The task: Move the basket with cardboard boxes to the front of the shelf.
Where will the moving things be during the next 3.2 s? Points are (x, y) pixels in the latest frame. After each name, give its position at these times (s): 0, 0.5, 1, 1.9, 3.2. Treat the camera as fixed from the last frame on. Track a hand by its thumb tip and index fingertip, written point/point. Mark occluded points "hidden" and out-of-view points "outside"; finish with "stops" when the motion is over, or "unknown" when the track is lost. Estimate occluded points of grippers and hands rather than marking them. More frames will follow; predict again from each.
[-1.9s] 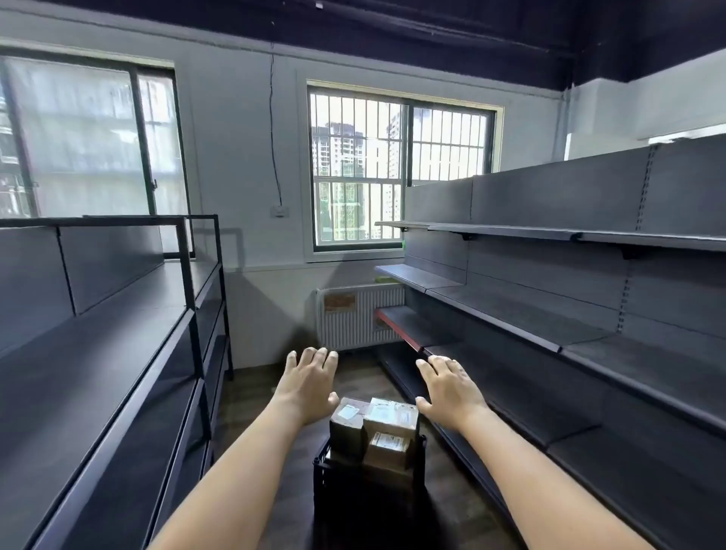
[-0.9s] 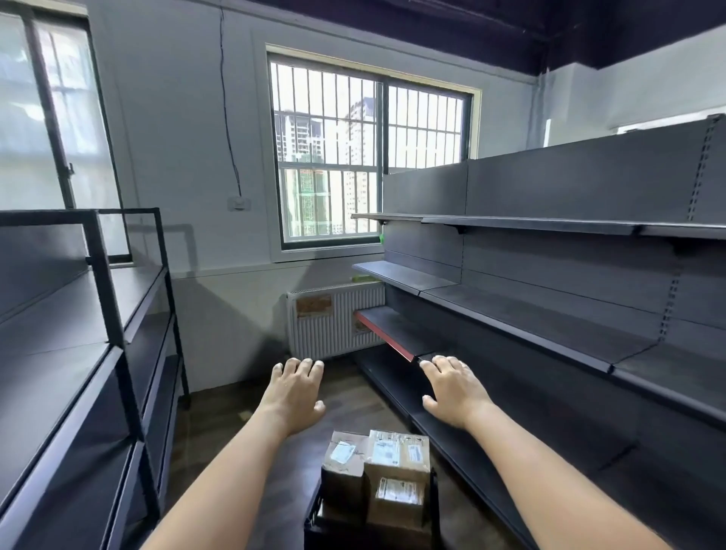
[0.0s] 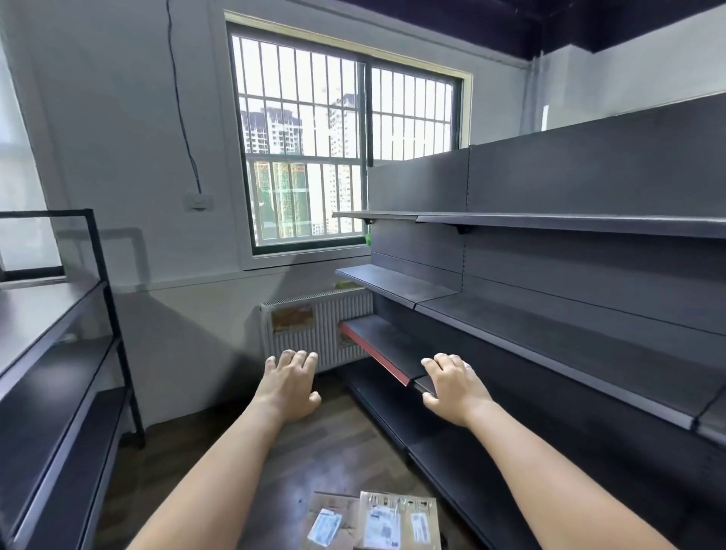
left hand: (316, 388)/(312, 347) (312, 340)/(311, 312) (315, 371)/(314, 348) (325, 464)/(322, 446) outside
right hand: (422, 389)/(423, 355) (396, 348)/(401, 323) (399, 377)/(405, 358) (424, 474)/(428, 457) outside

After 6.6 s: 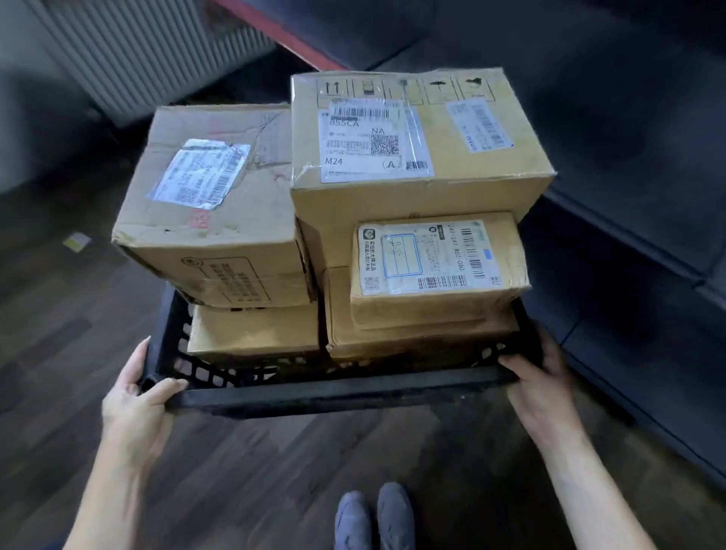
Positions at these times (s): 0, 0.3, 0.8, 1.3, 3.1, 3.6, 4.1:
black plastic basket: (343, 335) (334, 288) (321, 160) (286, 100) outside outside (209, 16)
left hand: (182, 386)/(156, 340) (50, 324)/(8, 248) outside outside outside outside outside
right hand: (498, 358)/(518, 318) (603, 267)/(638, 204) outside outside unknown

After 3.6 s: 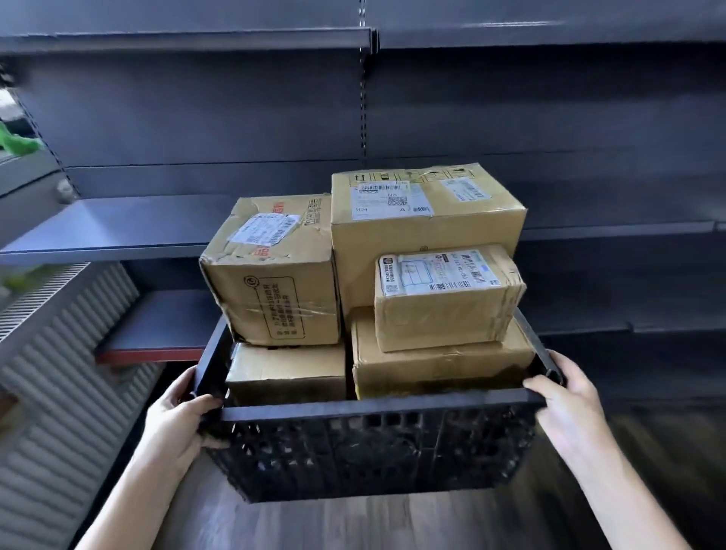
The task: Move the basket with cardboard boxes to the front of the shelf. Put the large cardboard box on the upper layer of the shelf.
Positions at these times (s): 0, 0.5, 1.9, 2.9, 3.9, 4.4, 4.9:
black plastic basket: (374, 414) (378, 403) (376, 468) (376, 463) (377, 437) stops
large cardboard box with handling symbols: (425, 225) (425, 225) (425, 225) (425, 225) (425, 225) (398, 373) (397, 374)
left hand: (221, 403)/(211, 363) (262, 408)/(267, 375) (305, 485)/(306, 462) (308, 496)/(289, 475) (357, 426)/(347, 410) (371, 418)/(362, 401) (375, 417)/(361, 400)
right hand: (523, 380)/(531, 349) (495, 397)/(499, 372) (446, 478)/(448, 455) (441, 487)/(455, 469) (432, 424)/(445, 407) (427, 420)/(442, 399) (425, 422)/(440, 398)

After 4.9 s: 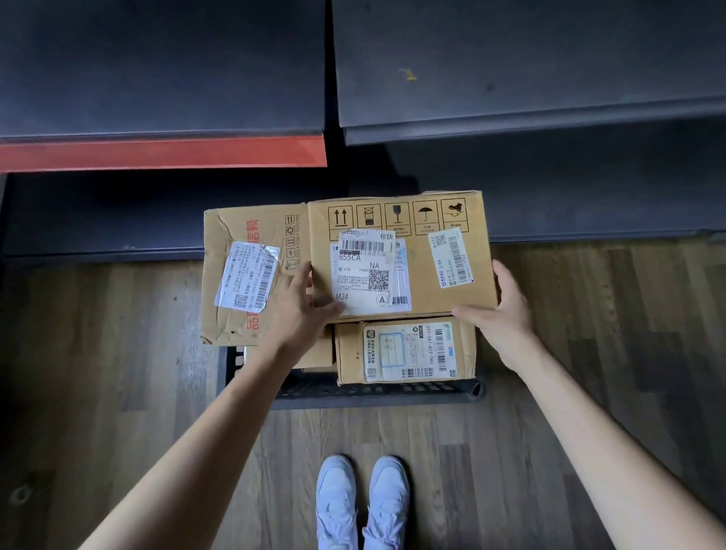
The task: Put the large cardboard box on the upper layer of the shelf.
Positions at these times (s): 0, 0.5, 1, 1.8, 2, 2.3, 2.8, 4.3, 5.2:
large cardboard box with handling symbols: (400, 256) (408, 246) (428, 198) hidden hidden hidden hidden hidden hidden
left hand: (345, 304)/(319, 263) (336, 302)/(331, 257) (285, 319)/(263, 222) unknown
right hand: (451, 313)/(488, 260) (466, 312)/(495, 253) (534, 317)/(611, 203) unknown

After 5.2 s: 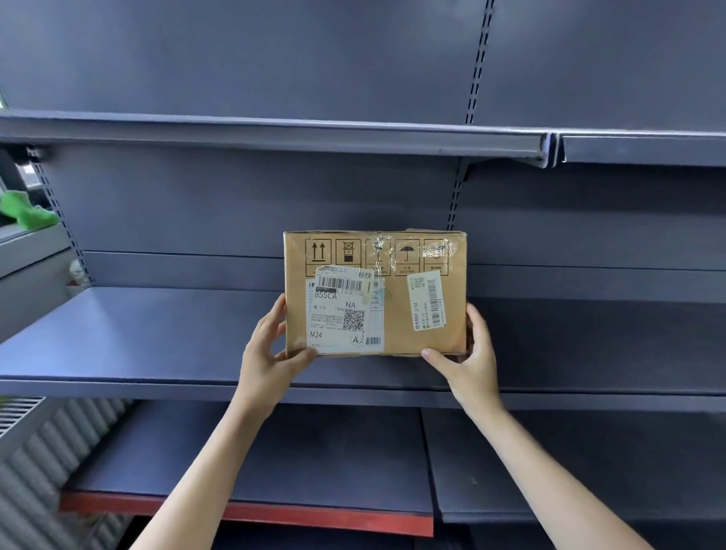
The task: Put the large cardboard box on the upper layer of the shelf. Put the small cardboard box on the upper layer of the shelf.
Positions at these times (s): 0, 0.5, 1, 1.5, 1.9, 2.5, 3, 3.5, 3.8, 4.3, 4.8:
large cardboard box with handling symbols: (375, 293) (364, 284) (365, 302) (365, 314) (368, 319) (364, 316) (351, 320) stops
left hand: (312, 350)/(286, 293) (301, 338)/(279, 294) (306, 366)/(281, 325) (311, 384)/(284, 343) (314, 393)/(288, 353) (310, 386)/(286, 347) (332, 465)/(306, 422) outside outside outside outside
right hand: (421, 352)/(455, 302) (405, 341)/(444, 294) (404, 370)/(442, 326) (399, 385)/(438, 347) (407, 391)/(442, 356) (404, 389)/(437, 356) (436, 465)/(461, 422) outside outside outside outside

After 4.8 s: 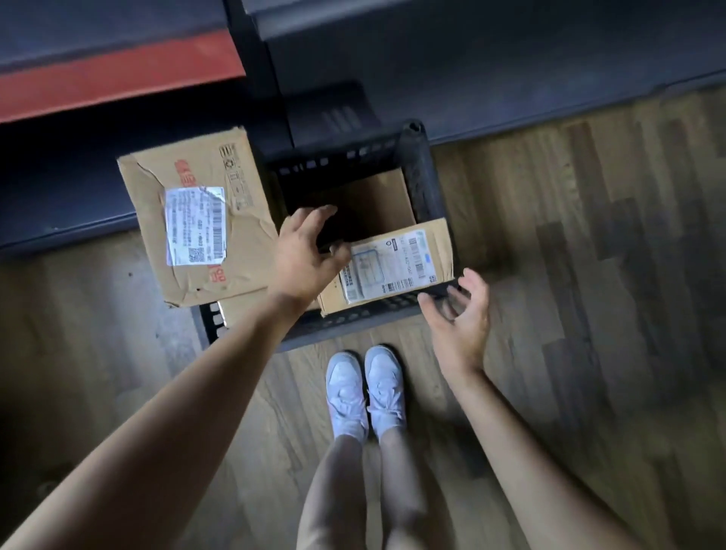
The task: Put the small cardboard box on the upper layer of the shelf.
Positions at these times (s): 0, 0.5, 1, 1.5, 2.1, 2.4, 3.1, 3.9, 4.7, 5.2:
small cardboard box with blue-marked label: (392, 263) (393, 259) (413, 172) hidden hidden hidden hidden hidden hidden hidden
left hand: (345, 246)/(331, 209) (365, 258)/(359, 229) (358, 219)/(357, 157) unknown
right hand: (420, 299)/(459, 272) (398, 272)/(449, 259) (418, 197)/(489, 115) unknown

